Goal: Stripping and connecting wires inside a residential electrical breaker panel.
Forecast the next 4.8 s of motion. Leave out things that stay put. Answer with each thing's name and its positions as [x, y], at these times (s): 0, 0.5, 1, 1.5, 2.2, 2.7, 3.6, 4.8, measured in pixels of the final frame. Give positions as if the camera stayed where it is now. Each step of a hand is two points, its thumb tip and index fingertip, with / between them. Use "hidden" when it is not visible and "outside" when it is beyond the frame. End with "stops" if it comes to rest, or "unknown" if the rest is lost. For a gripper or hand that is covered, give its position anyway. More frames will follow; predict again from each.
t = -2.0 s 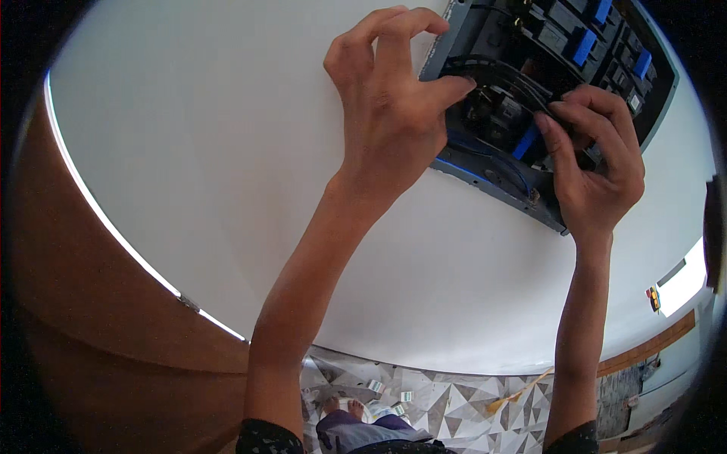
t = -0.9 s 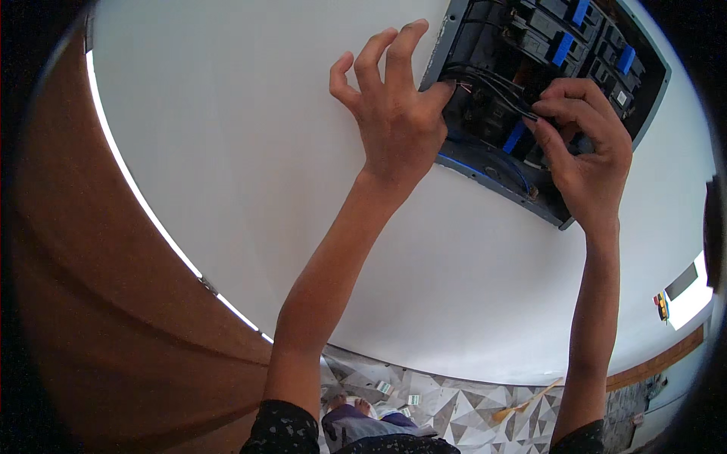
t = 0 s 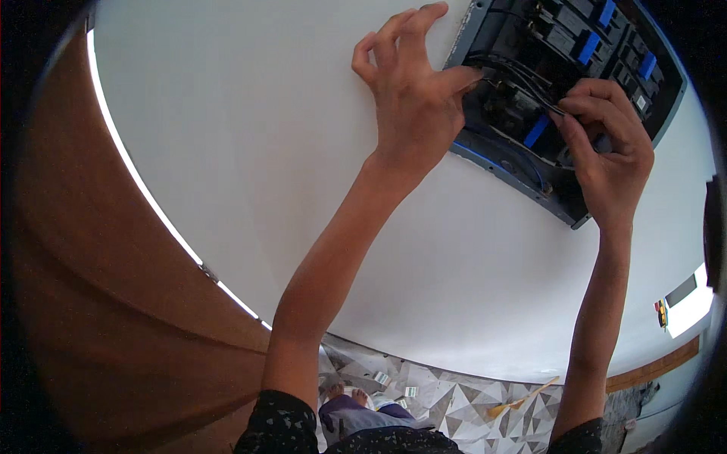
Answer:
bundle of black wires: [517, 72] [524, 87] [536, 85] [531, 85] [525, 81] [522, 80] [498, 88] [475, 82]
left hand: [458, 46]/[463, 51] [468, 102]/[482, 101] [483, 99]/[475, 111] [481, 101]/[474, 116] [478, 102]/[486, 100] [482, 92]/[481, 100] [442, 94]/[454, 94] [446, 100]/[436, 95]
right hand: [564, 118]/[563, 107] [586, 144]/[593, 139] [626, 236]/[631, 238] [603, 244]/[606, 247] [598, 246]/[603, 246] [598, 248]/[603, 248] [592, 242]/[597, 240] [472, 90]/[471, 87]

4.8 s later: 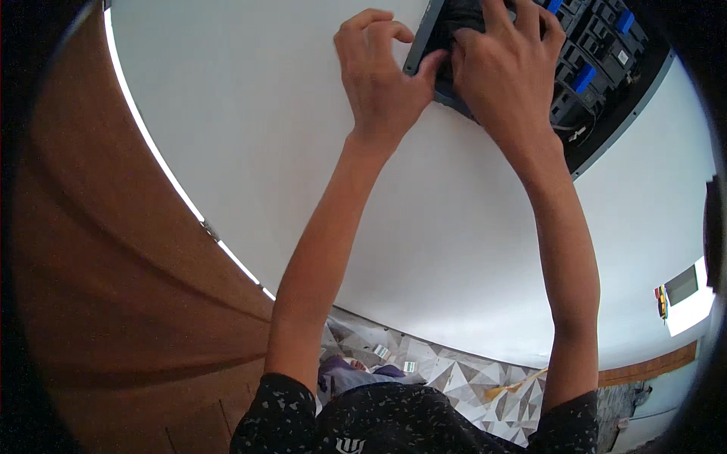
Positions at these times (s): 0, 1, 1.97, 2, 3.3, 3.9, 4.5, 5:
bundle of black wires: [452, 31] [457, 28] [463, 24] [464, 24] [484, 39] [474, 32] [453, 28] [484, 35]
left hand: [430, 51]/[417, 44] [439, 45]/[441, 40] [443, 52]/[432, 47] [446, 53]/[435, 50] [441, 36]/[443, 55] [420, 26]/[439, 61] [432, 31]/[438, 61] [432, 64]/[443, 43]
right hand: [445, 34]/[445, 32] [462, 52]/[474, 44] [491, 29]/[489, 19] [488, 25]/[487, 15] [468, 34]/[480, 27] [462, 33]/[470, 22] [468, 37]/[469, 31] [509, 59]/[505, 31]

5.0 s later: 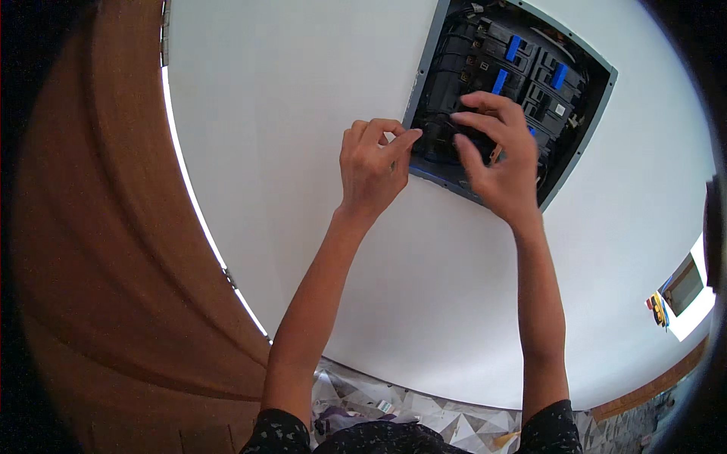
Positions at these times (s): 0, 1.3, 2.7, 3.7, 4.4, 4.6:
bundle of black wires: [449, 120] [459, 96] [460, 113] [459, 116] [475, 118] [469, 117]
left hand: [412, 148]/[418, 132] [424, 110]/[427, 115] [435, 128]/[431, 134] [435, 127]/[429, 140] [441, 137]/[445, 140] [437, 132]/[433, 144]
right hand: [463, 141]/[458, 120] [566, 182]/[567, 172] [563, 223]/[563, 219] [561, 228]/[563, 225] [554, 233]/[559, 231] [552, 232]/[557, 231]

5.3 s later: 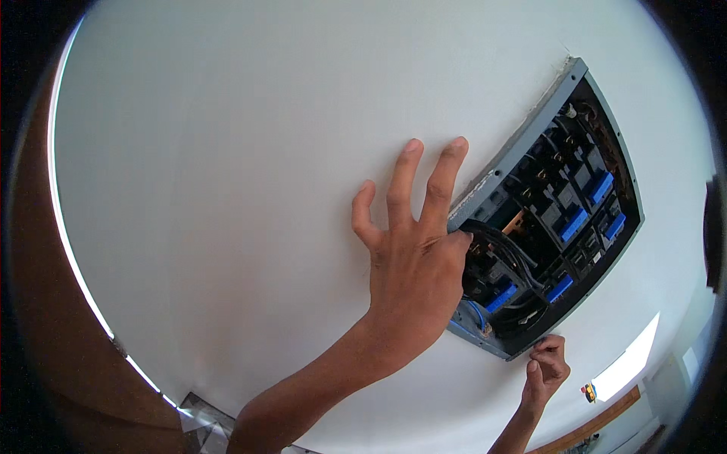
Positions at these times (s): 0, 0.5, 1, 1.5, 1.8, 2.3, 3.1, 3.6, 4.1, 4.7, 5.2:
bundle of black wires: [503, 241] [502, 241] [488, 249] [486, 237] [485, 235] [495, 234] [495, 222] [499, 230] [494, 229] hidden hidden
left hand: [457, 244]/[450, 266] [457, 240]/[448, 259] [447, 243]/[438, 256] [438, 239]/[447, 246] [446, 241]/[439, 247] [437, 230]/[461, 234] [445, 221]/[451, 224] [456, 232]/[461, 235] [444, 237]/[457, 229] [457, 241]/[447, 241] [456, 249]/[445, 259]
right hand: [529, 362]/[529, 356] [528, 363]/[530, 356] [523, 362]/[525, 357] [522, 361]/[525, 356] [522, 358]/[526, 353] [523, 355]/[528, 348] [525, 350]/[528, 345] [524, 342]/[528, 335] [525, 352]/[526, 344] [528, 352]/[528, 349] [527, 356]/[528, 354]

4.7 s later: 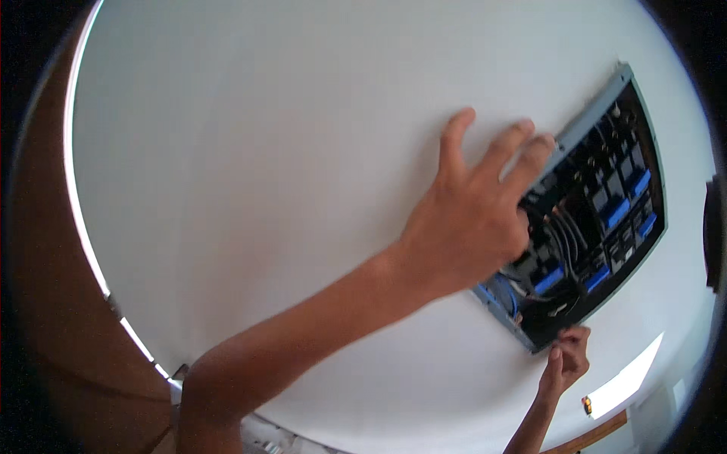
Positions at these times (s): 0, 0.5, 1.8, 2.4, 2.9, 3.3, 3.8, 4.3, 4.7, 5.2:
bundle of black wires: hidden hidden [539, 221] [531, 219] [525, 217] [520, 216] [525, 216] [528, 218] [533, 215] [536, 213]
black and orange screwdriver: hidden hidden hidden hidden hidden hidden outside [567, 435] [614, 398] [633, 377]
left hand: [510, 217]/[499, 217] [507, 226]/[496, 236] [527, 183]/[535, 179] unknown
right hand: [553, 347]/[551, 346] [552, 352]/[550, 350] [542, 360]/[542, 352] outside/[373, 442] outside outside outside outside/[637, 421] unknown

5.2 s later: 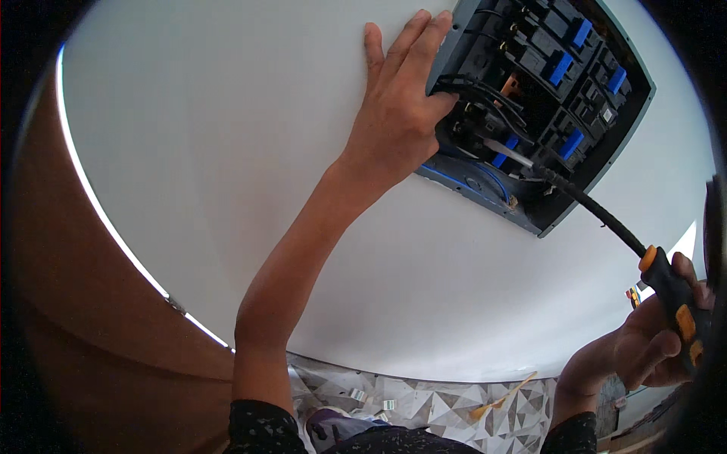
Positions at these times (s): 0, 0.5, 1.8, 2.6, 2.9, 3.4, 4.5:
bundle of black wires: [484, 93] [488, 87] [494, 97] [495, 95] [495, 94] [493, 97] [499, 100]
black and orange screwdriver: [645, 258] [610, 215] [578, 208] [566, 206] [556, 218] [536, 210] [573, 193]
right hand: [664, 340]/[698, 313] [637, 368]/[661, 299] [644, 379]/[645, 243] [617, 352]/[630, 411] [550, 410]/[575, 437] [552, 391]/[609, 386] [582, 381]/[645, 283]

